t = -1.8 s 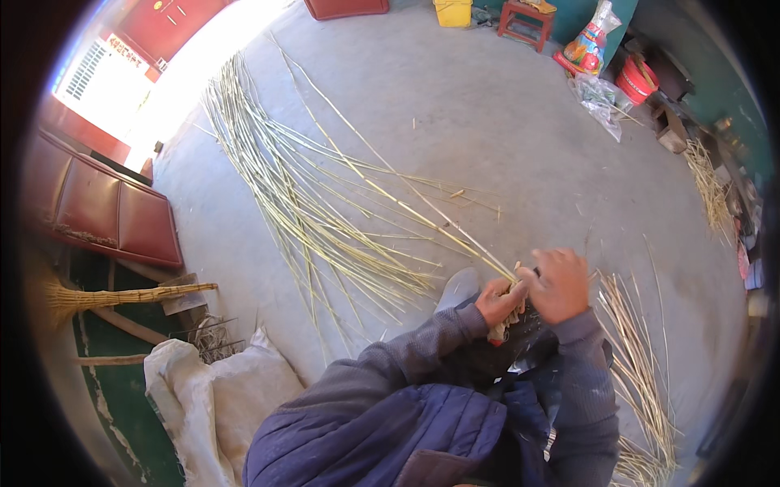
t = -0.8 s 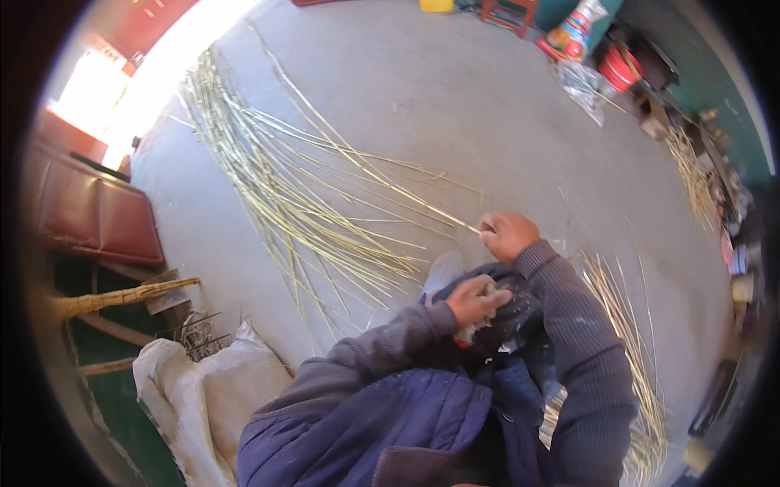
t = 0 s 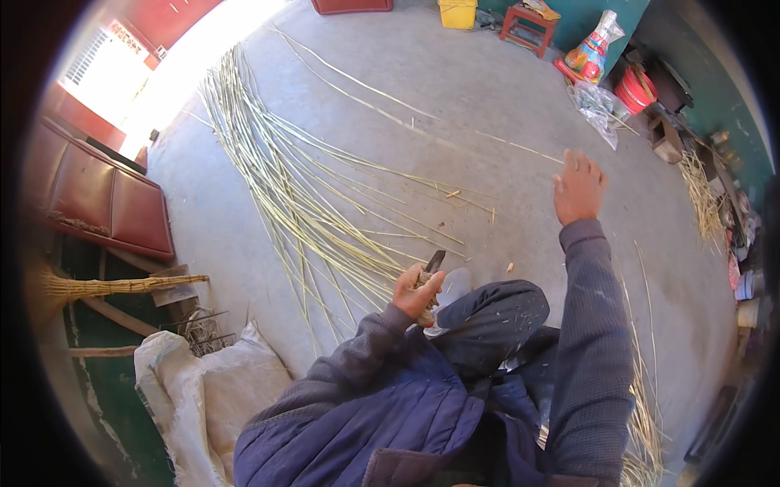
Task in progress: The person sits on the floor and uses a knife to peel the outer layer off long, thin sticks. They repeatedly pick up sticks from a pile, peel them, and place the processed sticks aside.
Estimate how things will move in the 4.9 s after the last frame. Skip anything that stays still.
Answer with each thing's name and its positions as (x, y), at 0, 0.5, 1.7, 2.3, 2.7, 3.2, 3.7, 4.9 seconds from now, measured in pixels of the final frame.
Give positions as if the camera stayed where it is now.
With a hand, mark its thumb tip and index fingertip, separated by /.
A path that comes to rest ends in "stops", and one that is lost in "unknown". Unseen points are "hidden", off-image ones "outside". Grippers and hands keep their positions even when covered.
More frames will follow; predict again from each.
knife with cloth-wrapped handle: (428, 282) (506, 302) (547, 350) (569, 316) (546, 287) (554, 293) (553, 290) (526, 291)
thin split bamboo stick: (390, 116) (405, 138) stops
thick yellow bamboo stick: hidden hidden (624, 380) (624, 380) (624, 380) (622, 363) (612, 392) (634, 409)
slender tan bamboo stick: hidden hidden (617, 392) (617, 392) (580, 386) (596, 369) (582, 374) hidden
left hand: (441, 275)/(435, 281) (525, 323)/(516, 297) (560, 354)/(550, 341) (580, 315)/(570, 311) (557, 277)/(549, 274) (566, 276)/(555, 277) (564, 280)/(552, 282) (548, 257)/(547, 270)
right hand: (559, 173)/(564, 154) (567, 297)/(555, 292) (572, 376)/(580, 372) (590, 357)/(592, 359) (541, 353)/(536, 360) (569, 344)/(571, 346) (549, 369)/(549, 370) (596, 376)/(602, 369)

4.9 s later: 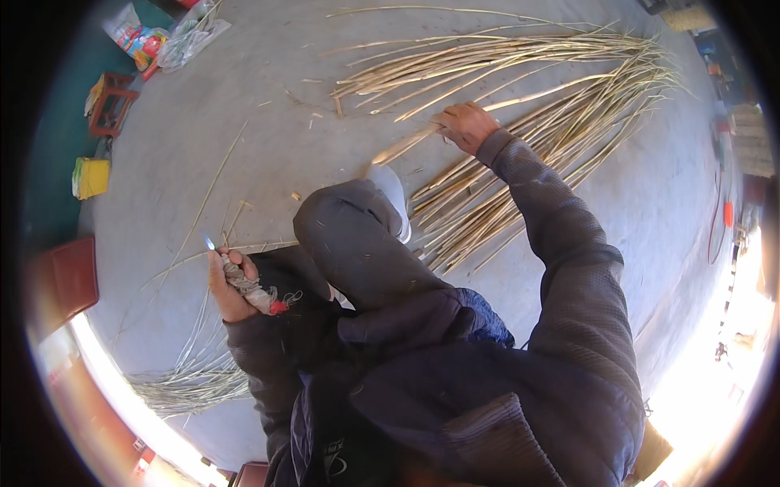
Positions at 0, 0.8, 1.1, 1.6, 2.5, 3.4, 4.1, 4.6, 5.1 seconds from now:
knife with cloth-wrapped handle: (244, 282) (250, 341) (253, 368) (259, 406) (252, 410) (218, 392) (253, 388) (235, 398) (209, 396)
thick yellow bamboo stick: (506, 103) (299, 369) (276, 458) (289, 434) (280, 428) (245, 482) (271, 453) (245, 461) (220, 469)
left hand: (209, 256)/(227, 250) (264, 329)/(247, 318) (286, 368)/(252, 353) (290, 399)/(257, 391) (282, 409)/(249, 395) (252, 390)/(214, 380) (308, 401)/(253, 382) (267, 422)/(233, 379) (218, 413)/(215, 376)
right hand: (440, 133)/(435, 121) (313, 309)/(295, 288) (305, 357)/(298, 340) (311, 387)/(299, 377) (288, 408)/(279, 392) (260, 394)/(242, 381) (263, 418)/(252, 402) (270, 403)/(257, 384) (278, 382)/(268, 365)

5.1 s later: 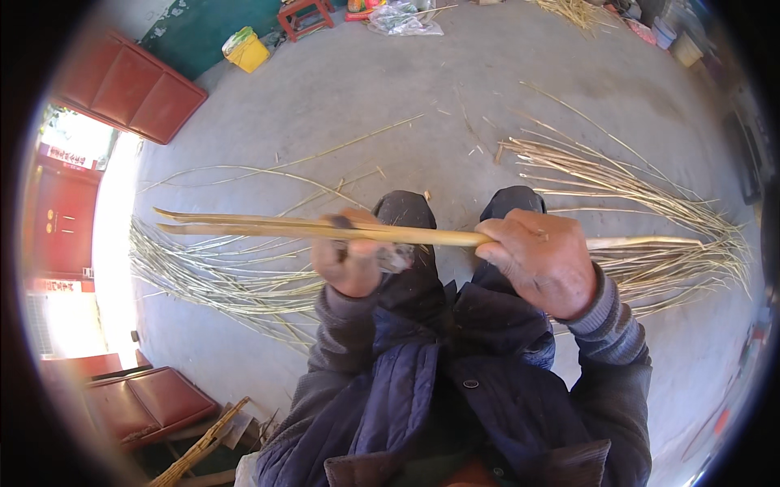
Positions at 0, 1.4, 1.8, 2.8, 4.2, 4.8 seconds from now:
knife with cloth-wrapped handle: (363, 241) (296, 225) (315, 218) (310, 245) (383, 241) (407, 223)
thick yellow bamboo stick: (500, 240) (541, 233) (545, 227) (513, 261) (421, 236) (355, 211)
left hand: (379, 253)/(374, 234) (316, 235)/(328, 204) (322, 227)/(341, 208) (322, 254)/(337, 237) (383, 240)/(385, 227) (406, 228)/(394, 223)
right hand: (483, 256)/(491, 236) (399, 264)/(406, 237) (411, 252)/(414, 234) (380, 278)/(378, 254) (418, 244)/(418, 232) (406, 236)/(402, 218)

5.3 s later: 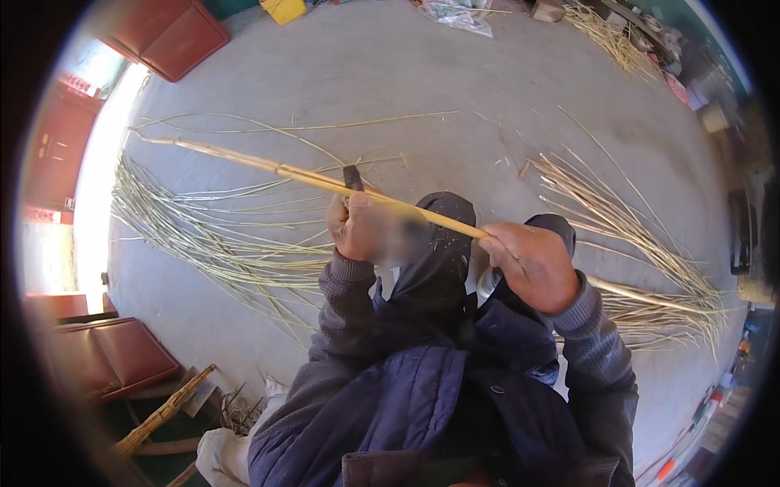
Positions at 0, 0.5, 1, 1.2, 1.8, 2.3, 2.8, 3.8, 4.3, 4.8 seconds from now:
knife with cloth-wrapped handle: (369, 209) (421, 233) (423, 242) (369, 211) (397, 225) (426, 227) (414, 226) (421, 224) (409, 216) (444, 228)
thick yellow bamboo stick: (439, 219) (434, 226) (429, 225) (426, 216) (416, 208) (403, 211) (391, 200) (398, 194) (389, 185) (385, 187)
left hand: (385, 206)/(395, 202) (424, 224)/(424, 224) (414, 213)/(421, 225) (355, 196)/(378, 204) (383, 199)/(399, 215) (419, 211)/(427, 217) (402, 199)/(414, 216) (407, 195)/(423, 209) (396, 186)/(411, 205) (433, 198)/(442, 212)
right hand: (487, 250)/(486, 236) (448, 240)/(453, 230) (444, 238)/(448, 232) (460, 234)/(464, 228) (453, 220)/(462, 221) (433, 221)/(445, 224) (441, 213)/(447, 215) (460, 216)/(467, 213) (467, 211)/(474, 213) (451, 215)/(461, 217)

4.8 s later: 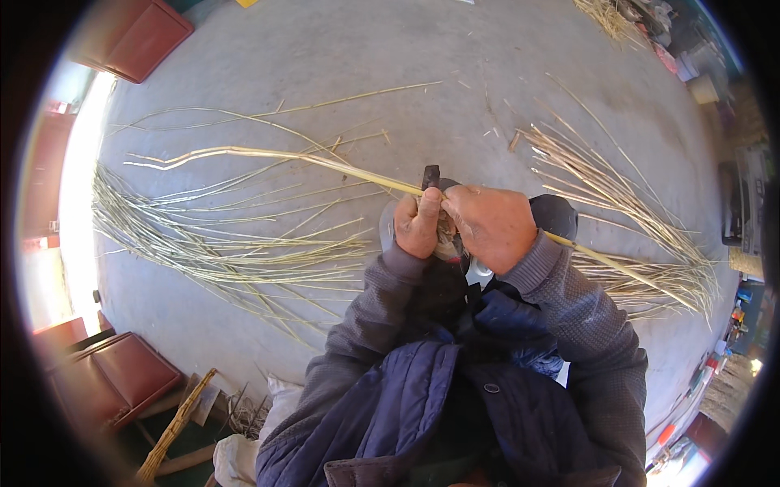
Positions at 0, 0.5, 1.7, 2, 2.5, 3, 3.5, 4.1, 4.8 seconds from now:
knife with cloth-wrapped handle: (441, 219) (404, 203) (432, 211) (445, 218) (456, 218) (415, 254) (314, 212) (291, 232) hidden
thick yellow bamboo stick: (372, 178) (358, 166) (340, 167) (326, 164) (289, 153) (265, 156) (214, 154) (212, 139) (212, 139)
left hand: (428, 186)/(437, 201) (392, 171)/(411, 193) (419, 178)/(433, 200) (438, 186)/(447, 203) (453, 185)/(458, 206) (414, 206)/(424, 202) (318, 190)/(321, 200) (298, 209)/(298, 219) (316, 293)/(316, 302)
right hand: (451, 208)/(462, 209) (473, 204)/(483, 204) (468, 206)/(479, 209) (464, 208)/(472, 207) (474, 205)/(470, 196) (457, 205)/(451, 218) (537, 180)/(528, 173) (521, 298)/(523, 295) (528, 261)/(530, 255)

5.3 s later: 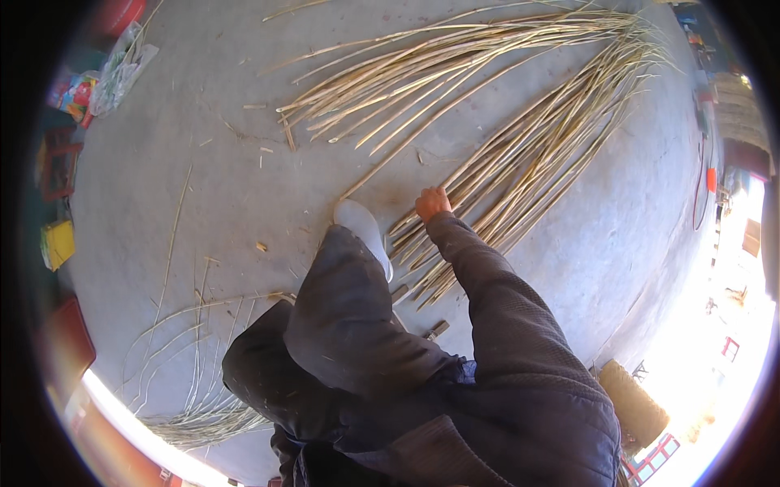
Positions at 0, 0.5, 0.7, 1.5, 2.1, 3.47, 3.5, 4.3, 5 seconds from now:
knife with cloth-wrapped handle: hidden hidden (231, 411) outside outside outside outside outside outside
pale bamboo stick with slanted end: (494, 146) (518, 153) (539, 197) outside outside outside outside outside (353, 440)
left hand: (290, 399)/(297, 402) (248, 388)/(254, 389) (220, 402)/(226, 405) outside outside outside outside/(260, 486) outside/(246, 484) outside/(255, 469)
right hand: (421, 206)/(422, 206) (420, 225)/(414, 216) (387, 288)/(376, 280) outside outside outside outside outside outside

